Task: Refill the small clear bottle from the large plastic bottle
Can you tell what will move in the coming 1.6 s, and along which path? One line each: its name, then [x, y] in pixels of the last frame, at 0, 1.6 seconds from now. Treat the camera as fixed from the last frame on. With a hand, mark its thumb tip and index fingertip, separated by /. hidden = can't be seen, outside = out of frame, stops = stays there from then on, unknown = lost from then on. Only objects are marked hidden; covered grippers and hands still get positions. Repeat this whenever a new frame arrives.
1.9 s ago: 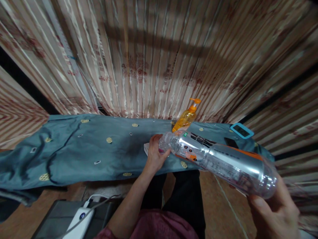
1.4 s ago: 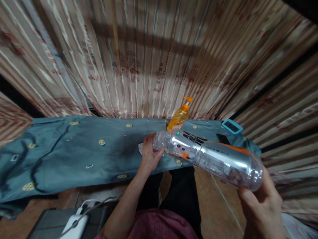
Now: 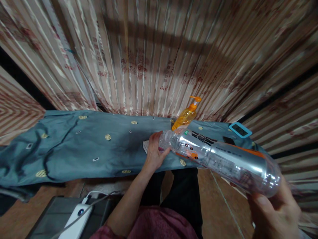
right hand: [242, 185]/[259, 160] [250, 180]/[267, 156]

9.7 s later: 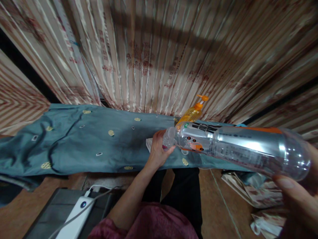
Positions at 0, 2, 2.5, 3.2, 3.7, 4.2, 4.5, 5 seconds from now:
large plastic bottle with silver and orange label: hidden [196, 153] [183, 166] [135, 161] [122, 133] [130, 129] stops
black bottle cap: hidden hidden [187, 139] [187, 139] [187, 139] [187, 139] [186, 139] [193, 129]
left hand: [172, 145]/[167, 131] [171, 145]/[166, 129] [170, 148]/[162, 130] [143, 178]/[137, 171] [136, 147]/[125, 142] [139, 141]/[125, 132] [139, 142]/[123, 132] [150, 155]/[141, 140]

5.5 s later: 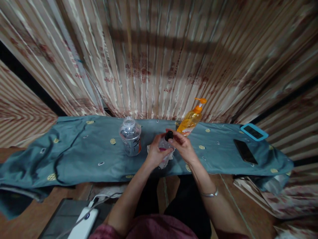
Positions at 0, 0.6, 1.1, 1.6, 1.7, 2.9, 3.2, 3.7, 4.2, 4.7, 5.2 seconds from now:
white tissue: [163, 160] [163, 160] [163, 160] [163, 160] [163, 160] [163, 160] [163, 160] [164, 162] [178, 147] [166, 133] [173, 136]
left hand: [173, 148]/[168, 135] [173, 149]/[168, 137] [174, 149]/[168, 137] [173, 149]/[168, 136] [173, 149]/[168, 137] [172, 149]/[166, 136] [172, 152]/[165, 135] [169, 154]/[163, 140] [167, 148]/[160, 139] [170, 149]/[163, 137] [171, 159]/[164, 143]
right hand: [168, 139]/[167, 132] [169, 144]/[164, 134] [166, 142]/[168, 139] [167, 142]/[167, 137] [166, 141]/[170, 139] [163, 142]/[167, 139] [180, 145]/[180, 141] [162, 147]/[164, 145] [176, 146]/[173, 143] [170, 138]/[166, 134] [172, 145]/[173, 137]

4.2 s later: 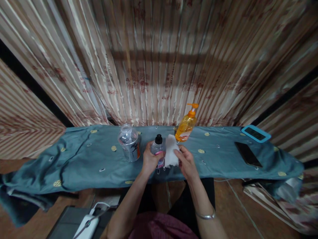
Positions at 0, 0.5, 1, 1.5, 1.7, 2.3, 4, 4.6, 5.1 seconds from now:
small clear bottle with pink label: [158, 152] [161, 146] [164, 151] [162, 147] [162, 152] [152, 155] [187, 134] [180, 136] [180, 136]
black bottle cap: [158, 139] [163, 140] [168, 143] [167, 142] [164, 143] [143, 145] [195, 127] stops
white bottle cap: [187, 161] [187, 161] [187, 161] [187, 161] [187, 161] [187, 161] [187, 161] [187, 161] [177, 158]
white tissue: [171, 151] [161, 138] [167, 140] [169, 149] [164, 140] [162, 150] [161, 153] stops
left hand: [164, 152]/[157, 144] [167, 154]/[160, 142] [168, 164]/[162, 148] [170, 157]/[166, 148] [169, 163]/[163, 149] [156, 162]/[153, 153] [171, 163]/[169, 150] [131, 170]/[124, 161] [137, 154]/[113, 145]
right hand: [171, 150]/[169, 147] [164, 142]/[163, 139] [168, 149]/[169, 141] [164, 163]/[170, 150] [171, 150]/[165, 146] [165, 151]/[164, 152] [183, 143]/[187, 143] [181, 157]/[189, 150] [174, 156]/[177, 155]

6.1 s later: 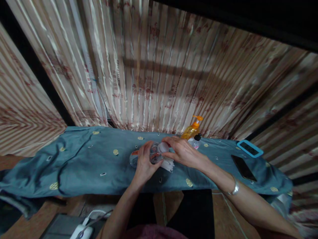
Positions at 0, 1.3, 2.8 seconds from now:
large plastic bottle with silver and orange label: [148, 155] [146, 155] [137, 149]
white bottle cap: [163, 148] [161, 147] [138, 138]
white tissue: [167, 164] [167, 164] [150, 150]
left hand: [159, 159]/[153, 143] [159, 158]/[152, 142] [143, 150]/[131, 138]
right hand: [162, 154]/[161, 144] [157, 152]/[160, 146] [144, 150]/[142, 154]

